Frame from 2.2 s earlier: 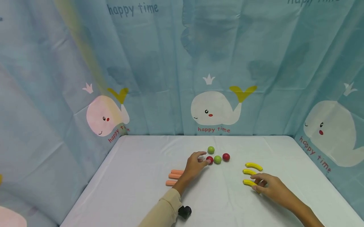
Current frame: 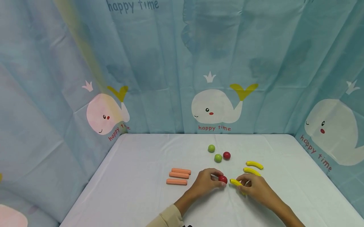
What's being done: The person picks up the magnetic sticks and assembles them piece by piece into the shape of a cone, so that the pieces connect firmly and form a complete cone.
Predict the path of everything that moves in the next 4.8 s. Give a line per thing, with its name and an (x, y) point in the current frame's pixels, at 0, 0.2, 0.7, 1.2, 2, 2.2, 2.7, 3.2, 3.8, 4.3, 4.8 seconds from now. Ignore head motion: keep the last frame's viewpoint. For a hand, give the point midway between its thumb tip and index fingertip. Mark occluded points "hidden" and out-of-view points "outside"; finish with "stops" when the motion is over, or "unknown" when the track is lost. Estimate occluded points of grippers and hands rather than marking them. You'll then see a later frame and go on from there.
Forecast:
red magnetic ball: (223, 180) (225, 181) (226, 181) (227, 182) (225, 181) (227, 182) (229, 185) stops
curved yellow magnetic stick: (238, 184) (237, 184) (236, 191) (235, 195) (227, 191) (226, 194) (222, 194) (223, 196) stops
left hand: (222, 182) (223, 183) (224, 183) (222, 183) (223, 193) (221, 193) (217, 187) (225, 187) (227, 189) stops
right hand: (234, 187) (233, 188) (231, 191) (226, 184) (221, 182) (222, 185) (226, 188) (231, 182) (245, 172) (248, 173) (248, 175)

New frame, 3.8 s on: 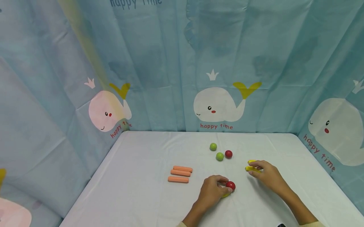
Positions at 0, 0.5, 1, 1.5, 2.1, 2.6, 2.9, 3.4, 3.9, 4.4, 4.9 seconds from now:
curved yellow magnetic stick: (226, 195) (225, 196) (225, 196) (225, 198) (226, 198) (225, 198) (227, 195) (225, 197) (237, 200) (240, 199) (242, 200)
curved yellow magnetic stick: (252, 169) (251, 171) (251, 172) (245, 172) (238, 176) (236, 176) (236, 176) (234, 175) (229, 174) (226, 174) (229, 176)
left hand: (228, 188) (229, 188) (229, 189) (229, 189) (230, 190) (230, 191) (224, 195) (217, 200) (231, 207) (235, 208) (226, 183)
right hand: (247, 171) (250, 172) (250, 174) (243, 173) (234, 175) (233, 176) (234, 177) (232, 178) (230, 177) (226, 179) (227, 180)

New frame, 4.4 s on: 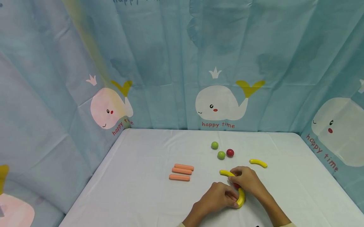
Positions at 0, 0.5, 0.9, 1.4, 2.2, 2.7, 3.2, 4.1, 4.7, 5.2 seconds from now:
green magnetic ball: (221, 155) (221, 155) (221, 155) (221, 155) (221, 154) (217, 155) (214, 159) (218, 169) stops
left hand: (237, 207) (228, 182) (216, 156) (217, 154) (219, 153) (214, 154) (213, 160) (217, 172) (218, 173) (230, 199)
right hand: (227, 178) (228, 179) (228, 179) (228, 178) (227, 178) (226, 179) (227, 178) (228, 176) (228, 174) (216, 170)

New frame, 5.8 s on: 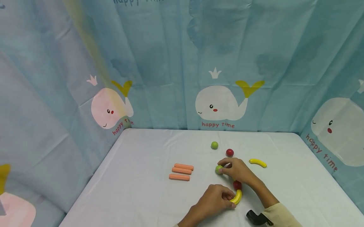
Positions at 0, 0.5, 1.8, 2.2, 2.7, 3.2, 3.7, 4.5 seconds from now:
red magnetic ball: (237, 185) (238, 193) (214, 188) (214, 188) hidden hidden hidden hidden
curved yellow magnetic stick: (237, 197) (227, 198) (211, 178) (211, 180) (211, 175) stops
curved yellow magnetic stick: (233, 176) (239, 181) (227, 196) (226, 197) (231, 197) hidden hidden hidden
green magnetic ball: (219, 170) (229, 170) (238, 189) (237, 190) (239, 191) stops
left hand: (233, 205) (220, 200) (210, 173) (214, 171) (235, 186) (238, 191) (238, 193) (238, 195)
right hand: (215, 170) (225, 171) (236, 192) (236, 192) (242, 172) (252, 162) (255, 161) (255, 164)

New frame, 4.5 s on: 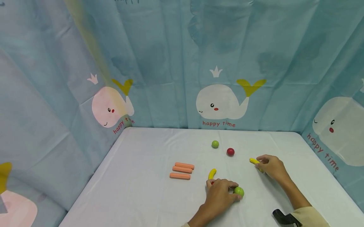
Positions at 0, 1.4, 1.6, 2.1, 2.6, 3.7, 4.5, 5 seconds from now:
red magnetic ball: hidden hidden hidden hidden (214, 187) (221, 190) stops
curved yellow magnetic stick: (257, 163) (245, 175) (245, 175) (244, 176) (243, 176) (238, 173) (234, 170) (234, 169)
green magnetic ball: (239, 192) (238, 186) (238, 186) (238, 188) (238, 188) (243, 185) (241, 181) (241, 181)
left hand: (239, 194) (237, 188) (237, 189) (234, 186) (212, 172) (212, 177) (212, 178) (211, 175)
right hand: (256, 164) (241, 173) (241, 174) (240, 176) (239, 177) (236, 175) (233, 171) (233, 172)

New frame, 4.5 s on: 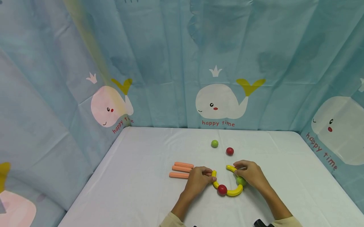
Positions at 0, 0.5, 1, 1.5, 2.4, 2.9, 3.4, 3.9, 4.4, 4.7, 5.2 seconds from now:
green magnetic ball: (214, 144) (214, 144) (214, 144) (214, 144) (216, 146) (217, 147) (215, 149) (216, 158) (221, 163) stops
left hand: (212, 178) (211, 174) (209, 151) (209, 141) (213, 145) (214, 148) (213, 149) (215, 159) (220, 164) stops

